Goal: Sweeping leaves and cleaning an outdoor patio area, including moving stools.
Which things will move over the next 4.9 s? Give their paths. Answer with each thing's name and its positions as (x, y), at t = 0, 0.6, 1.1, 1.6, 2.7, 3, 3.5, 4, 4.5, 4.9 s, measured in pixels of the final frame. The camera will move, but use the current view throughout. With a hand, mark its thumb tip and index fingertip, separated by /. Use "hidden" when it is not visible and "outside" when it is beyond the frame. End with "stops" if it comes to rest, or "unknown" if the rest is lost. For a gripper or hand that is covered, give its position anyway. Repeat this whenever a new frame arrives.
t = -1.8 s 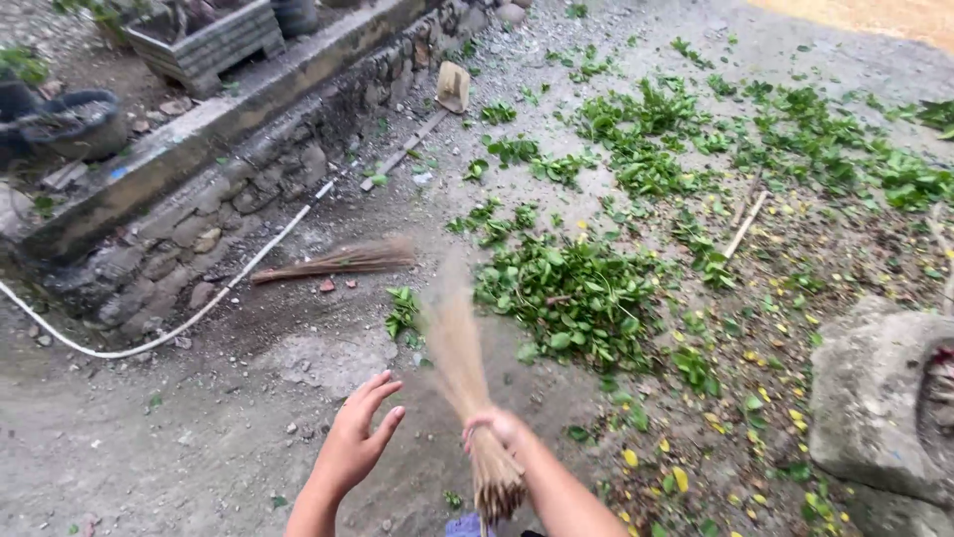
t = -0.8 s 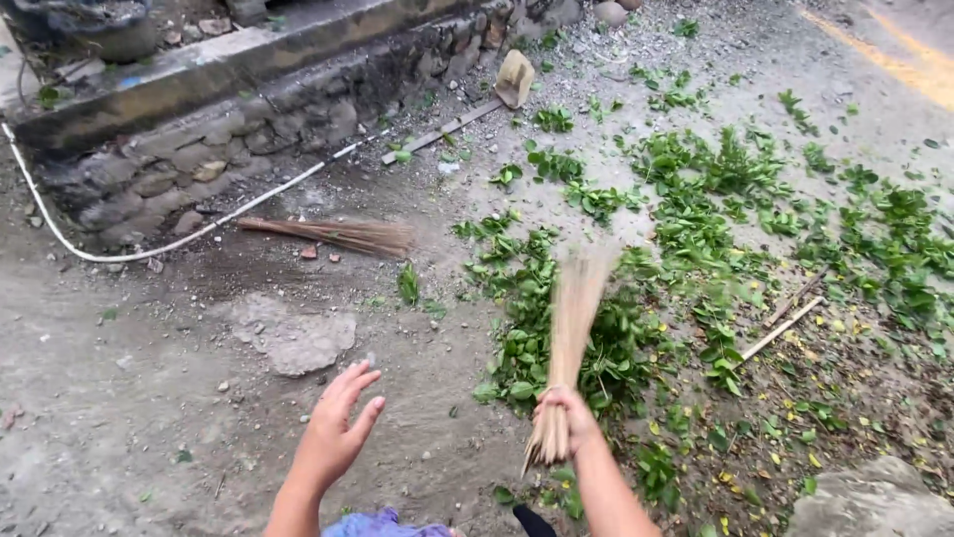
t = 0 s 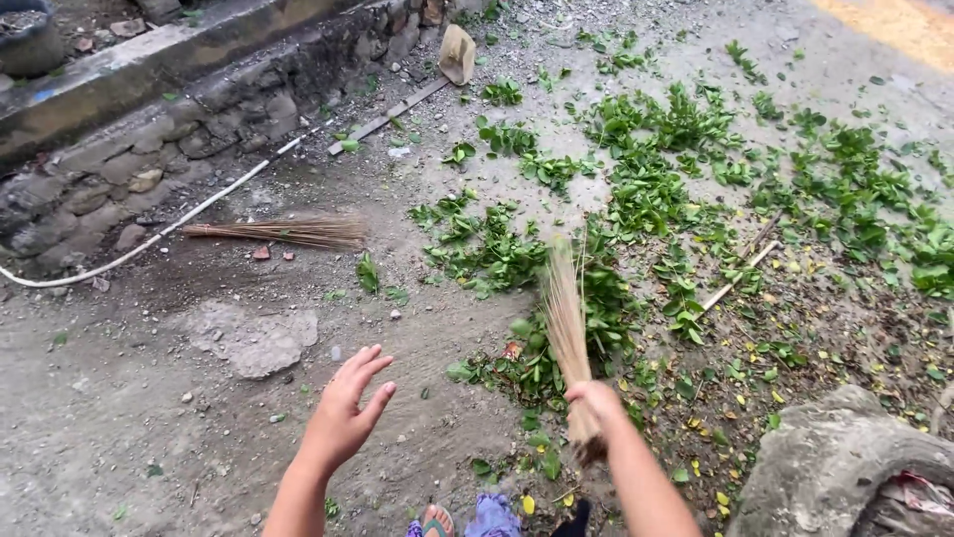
stick broom: (569, 351) (590, 417) (471, 333) (442, 334) (574, 387) (621, 379) (705, 485) (676, 410) (762, 430) (653, 391)
left hand: (391, 393)/(387, 362) (398, 379)/(395, 346) (342, 372)/(340, 343) (264, 424)/(259, 394) (397, 406)/(398, 375) (481, 351)/(487, 327) (559, 322)/(569, 302) (590, 322)/(596, 299) (597, 328)/(603, 303) (564, 329)/(570, 303)
right hand: (566, 393)/(570, 394) (601, 470)/(604, 472) (469, 379)/(468, 380) (442, 343)/(442, 353) (552, 418)/(563, 413) (607, 422)/(595, 418) (686, 480)/(668, 481) (696, 401)/(678, 387) (731, 419)/(725, 420) (672, 384)/(659, 375)

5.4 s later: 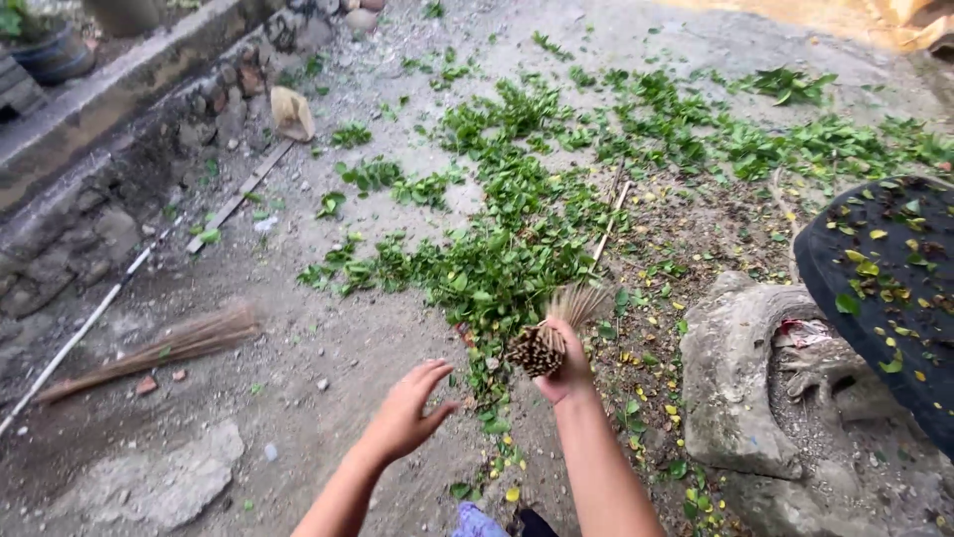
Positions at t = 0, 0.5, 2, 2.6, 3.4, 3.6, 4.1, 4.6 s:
stick broom: (552, 331) (482, 362) (531, 388) (604, 397) outside outside outside outside
left hand: (455, 404)/(448, 362) (494, 379)/(485, 346) (548, 395)/(545, 364) (621, 415)/(617, 370) outside outside outside outside
right hand: (550, 317)/(542, 316) (549, 264)/(556, 207) (452, 398)/(421, 287) (660, 405)/(643, 452) outside outside outside outside

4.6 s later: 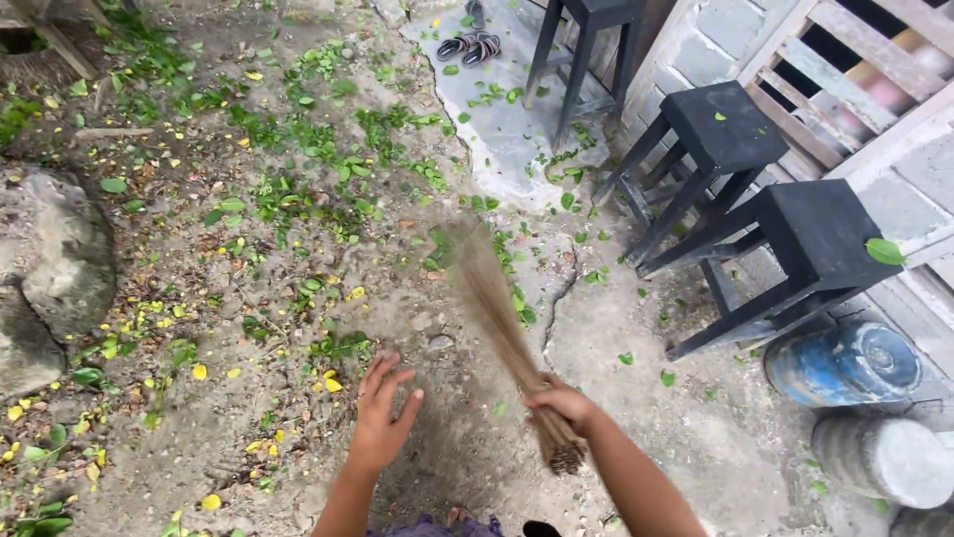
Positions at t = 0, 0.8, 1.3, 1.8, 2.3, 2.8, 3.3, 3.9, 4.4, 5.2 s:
stick broom: (511, 351) (507, 282) (489, 293) (528, 186) (495, 184) (553, 128) (447, 193) (455, 130) (288, 217) (242, 260)
left hand: (418, 394)/(411, 372) (413, 364)/(405, 342) (358, 334)/(352, 315) (391, 246)/(383, 230) (431, 186)/(420, 174) (428, 151)/(417, 140) (393, 154)/(379, 143) (308, 185)/(290, 175) (228, 206)/(210, 195) (140, 223)/(121, 211)
right hand: (526, 401)/(535, 378) (525, 329)/(525, 307) (471, 318)/(473, 322) (529, 207)/(523, 202) (495, 194)/(498, 201) (558, 140)/(553, 145) (446, 207)/(448, 212) (452, 157)/(454, 153) (303, 235)/(306, 238) (230, 262)/(233, 275)

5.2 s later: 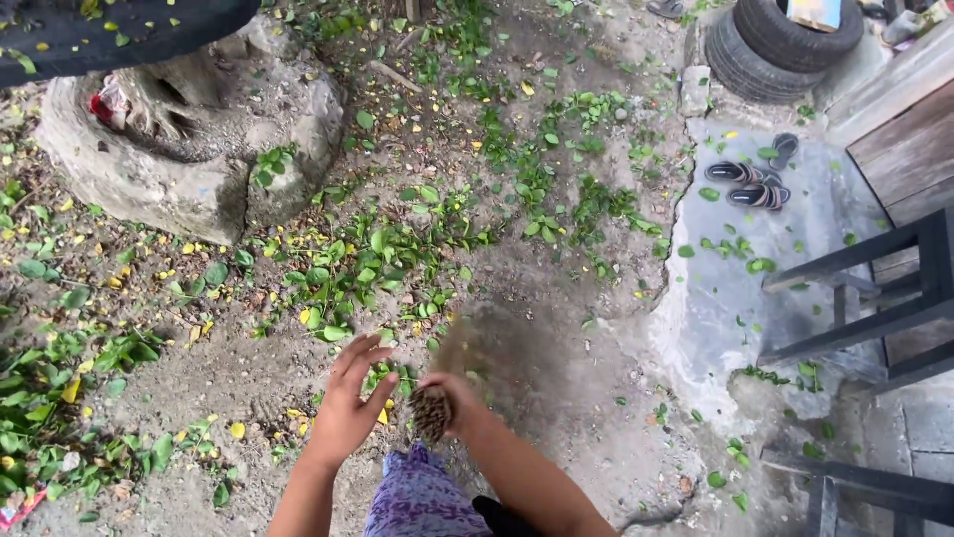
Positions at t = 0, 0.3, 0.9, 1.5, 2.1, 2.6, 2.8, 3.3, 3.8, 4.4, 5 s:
stick broom: (443, 380) (459, 321) (573, 397) (741, 451) (753, 496) outside outside outside (786, 522) (770, 424) (870, 471)
left hand: (396, 379)/(390, 351) (407, 371)/(401, 344) (460, 401)/(457, 372) (655, 411)/(658, 385) (772, 468)/(777, 443) outside outside (657, 494)/(659, 461) (702, 477)/(703, 446) (815, 421)/(806, 392) (833, 396)/(823, 370)
right hand: (431, 377)/(424, 387) (499, 362)/(490, 367) (549, 408)/(548, 398) (727, 483)/(728, 469) outside outside outside outside outside (800, 484)/(778, 469) (853, 493)/(837, 500)

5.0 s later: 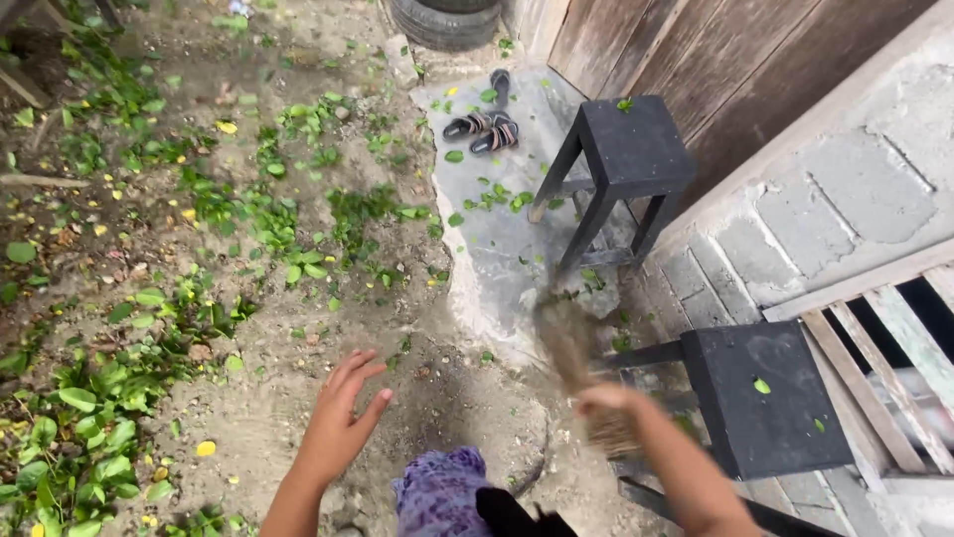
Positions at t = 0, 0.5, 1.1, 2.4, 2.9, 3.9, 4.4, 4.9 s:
stick broom: (584, 373) (650, 352) (517, 401) outside outside (259, 534) (395, 392) (281, 357)
left hand: (387, 395)/(381, 368) (417, 380)/(413, 352) (434, 401)/(431, 370) outside outside outside outside (137, 430)/(121, 404)
right hand: (575, 403)/(575, 413) (658, 383)/(659, 375) (545, 454)/(540, 417) outside outside outside (358, 423)/(360, 436) (327, 375)/(319, 370)

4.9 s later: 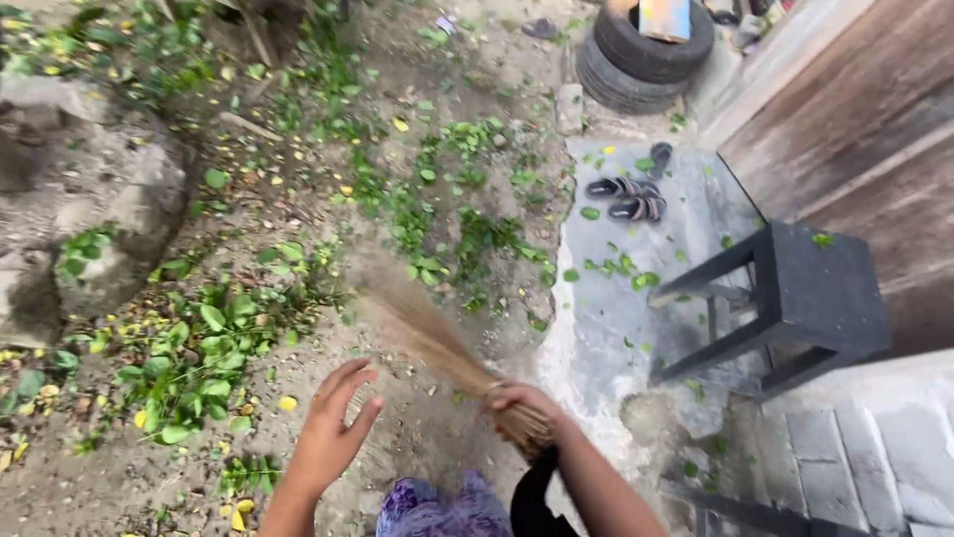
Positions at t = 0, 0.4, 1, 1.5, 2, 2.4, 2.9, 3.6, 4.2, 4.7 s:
stick broom: (459, 365) (616, 346) (577, 350) (572, 400) (694, 434) outside outside outside outside outside
left hand: (380, 402)/(374, 373) (412, 390)/(403, 361) (502, 347)/(500, 323) (552, 352)/(559, 329) (691, 456)/(716, 436) outside outside outside outside outside
right hand: (497, 403)/(482, 390) (581, 365)/(580, 376) (589, 390)/(590, 360) (563, 411)/(579, 396) (812, 519)/(783, 479) outside outside outside outside outside

